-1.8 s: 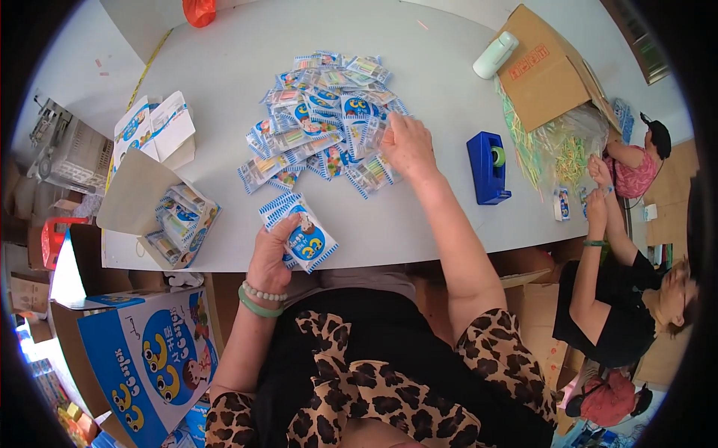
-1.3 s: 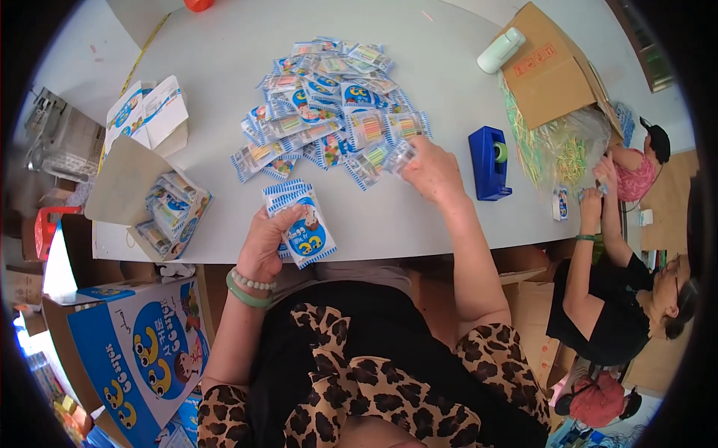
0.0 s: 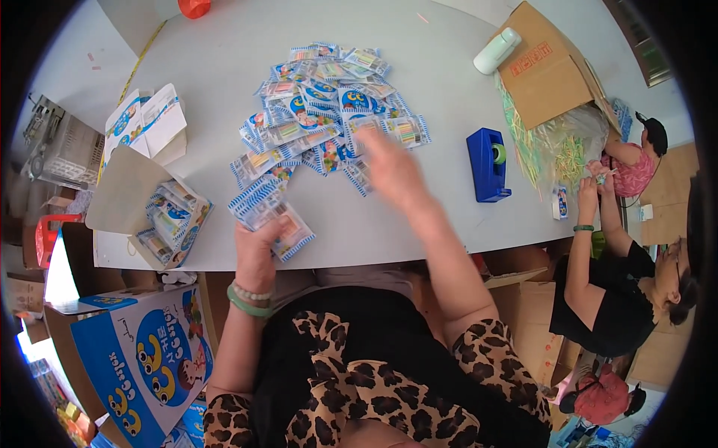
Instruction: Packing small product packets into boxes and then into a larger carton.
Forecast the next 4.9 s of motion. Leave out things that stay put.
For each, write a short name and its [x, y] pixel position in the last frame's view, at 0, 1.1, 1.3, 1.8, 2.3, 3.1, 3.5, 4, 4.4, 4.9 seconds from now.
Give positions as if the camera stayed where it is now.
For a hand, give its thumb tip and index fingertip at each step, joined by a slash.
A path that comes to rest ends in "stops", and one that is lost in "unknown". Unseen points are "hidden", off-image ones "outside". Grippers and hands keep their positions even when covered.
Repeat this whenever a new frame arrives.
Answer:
stack of blue and white candy packets: [271, 217] [290, 217] [291, 217] [282, 224] [287, 224] [286, 224] [289, 224] [289, 223] [289, 224] [286, 217]
small bunch of blue and white candy packets: hidden hidden hidden hidden [370, 141] [380, 212] [382, 209] [403, 177] [362, 180] [325, 185]
left hand: [289, 222]/[277, 198] [294, 211]/[283, 191] [287, 209]/[280, 192] [291, 220]/[287, 200] [296, 223]/[292, 201] [293, 219]/[292, 201] [294, 220]/[292, 201] [297, 218]/[294, 199] [296, 221]/[293, 201] [297, 214]/[293, 195]
right hand: [370, 165]/[359, 139] [360, 209]/[365, 191] [303, 223]/[312, 197] [338, 200]/[336, 168] [368, 144]/[379, 141] [391, 224]/[402, 204] [385, 218]/[396, 202] [406, 181]/[411, 159] [380, 181]/[362, 173] [341, 187]/[332, 167]

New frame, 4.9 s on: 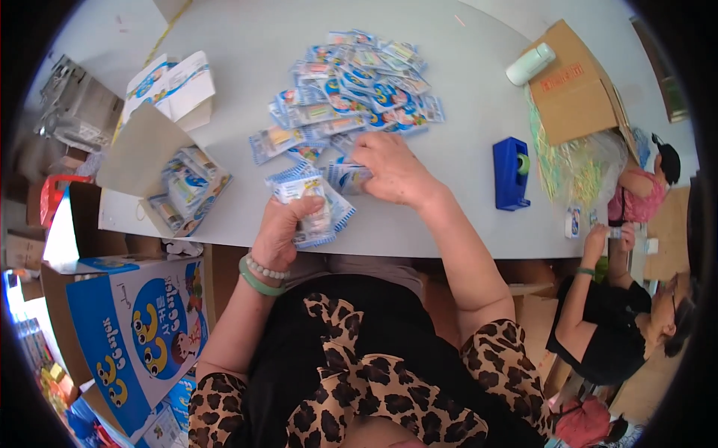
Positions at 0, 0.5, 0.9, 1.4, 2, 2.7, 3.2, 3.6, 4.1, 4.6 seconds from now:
stack of blue and white candy packets: [309, 204] [316, 189] [310, 181] [340, 187] [176, 193] [172, 181] stops
small bunch of blue and white candy packets: [350, 177] [392, 171] [385, 186] hidden hidden hidden hidden hidden hidden hidden
left hand: [320, 202]/[317, 183] [327, 193]/[308, 168] [324, 190]/[295, 166] [335, 202]/[312, 166] [180, 180]/[176, 166] [184, 168]/[182, 160] [165, 192]/[152, 185] [175, 180]/[160, 161] [180, 195]/[173, 184] [194, 196]/[182, 180]
right hand: [366, 180]/[359, 159] [396, 191]/[398, 162] [383, 197]/[379, 164] [339, 209]/[340, 177] [179, 192]/[173, 151] [189, 191]/[173, 152] [207, 191]/[194, 157] [209, 180]/[187, 167] [177, 152]/[173, 121] [205, 184]/[191, 153]

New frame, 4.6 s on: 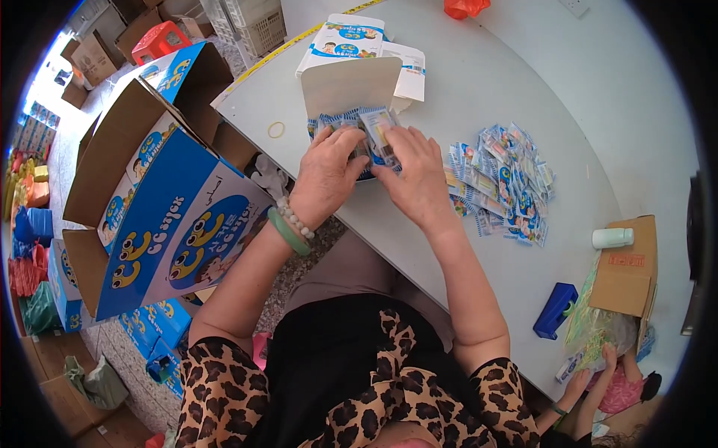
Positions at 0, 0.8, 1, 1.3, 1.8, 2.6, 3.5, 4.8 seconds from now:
small white and blue display box: [352, 134] [352, 134] [352, 134] [365, 143] [398, 161] [395, 159] [395, 160] [393, 143]
left hand: [362, 161]/[364, 141] [374, 146]/[376, 126] [325, 130]/[322, 114] [336, 141]/[330, 128] [373, 173]/[363, 159] [393, 168]/[382, 168] [398, 203]/[412, 181] [410, 179]/[419, 156]
right hand: [380, 161]/[391, 128] [402, 151]/[411, 129] [408, 137]/[427, 116] [377, 152]/[401, 122] [410, 200]/[423, 178] [413, 185]/[421, 179] [423, 164]/[416, 154] [420, 163]/[422, 166]

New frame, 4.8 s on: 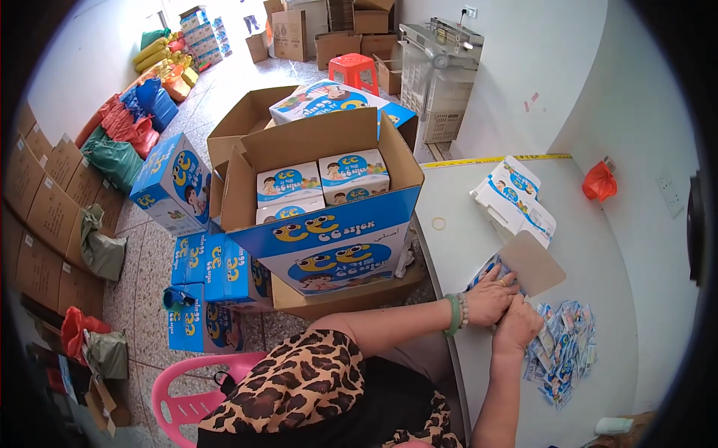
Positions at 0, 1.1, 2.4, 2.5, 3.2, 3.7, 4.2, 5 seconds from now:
small white and blue display box: [510, 280] [500, 288] [495, 289] [498, 290] [490, 295] [494, 295] [495, 297] [500, 296]
left hand: [501, 311]/[515, 299] [501, 307]/[514, 297] [484, 269]/[480, 245] [490, 262]/[492, 252] [487, 272]/[500, 259] [487, 278]/[500, 272] [471, 299]/[497, 278] [477, 305]/[499, 289]
right hand: [514, 304]/[514, 306] [503, 315]/[510, 309] [507, 294]/[518, 287] [508, 293]/[518, 285] [507, 295]/[513, 279] [505, 296]/[509, 284] [505, 302]/[510, 287] [497, 329]/[507, 296]

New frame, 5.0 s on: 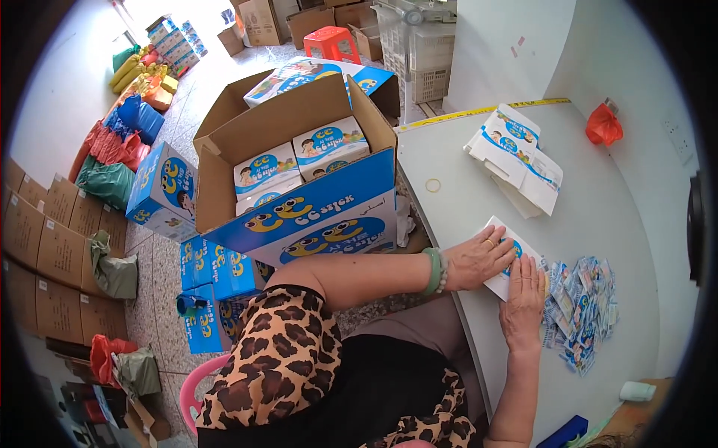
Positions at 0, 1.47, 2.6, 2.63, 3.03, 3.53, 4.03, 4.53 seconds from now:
small white and blue display box: [512, 260] [504, 258] [503, 256] [503, 256] [503, 257] [512, 256] [504, 243] [501, 242]
left hand: [489, 271]/[511, 251] [490, 275]/[507, 258] [476, 266]/[498, 254] [476, 265]/[498, 254] [466, 265]/[494, 262] [487, 279]/[517, 252] [491, 257]/[512, 231] [495, 254]/[509, 230]
right hand: [513, 296]/[519, 259] [503, 285]/[505, 269] [499, 286]/[505, 269] [499, 286]/[505, 269] [497, 295]/[505, 274] [501, 286]/[504, 272] [556, 439]/[561, 441] [550, 447]/[548, 447]

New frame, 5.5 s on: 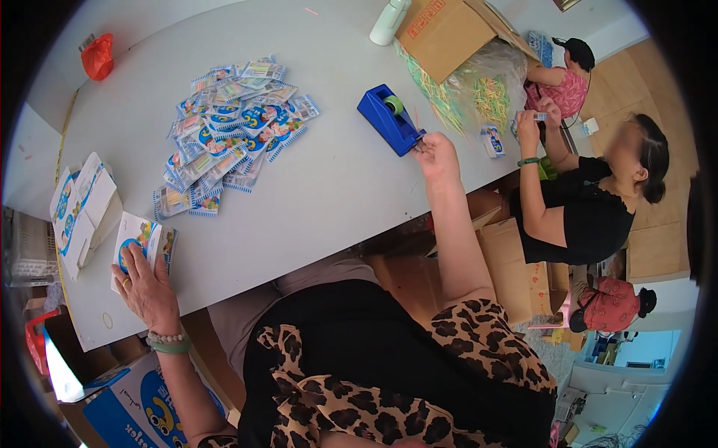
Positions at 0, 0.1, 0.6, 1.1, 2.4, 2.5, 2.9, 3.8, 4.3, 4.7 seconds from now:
small white and blue display box: [144, 250] [144, 250] [144, 250] [141, 246] [152, 240] [153, 236] [156, 225] hidden [106, 446] [114, 436]
right hand: [425, 135]/[425, 134] [426, 139]/[428, 138] [420, 145]/[420, 143] [420, 153]/[421, 151] [179, 229]/[182, 230] [181, 224]/[183, 224] [186, 216]/[186, 208] [201, 200]/[198, 197] [213, 193]/[210, 190] [216, 196]/[211, 193]

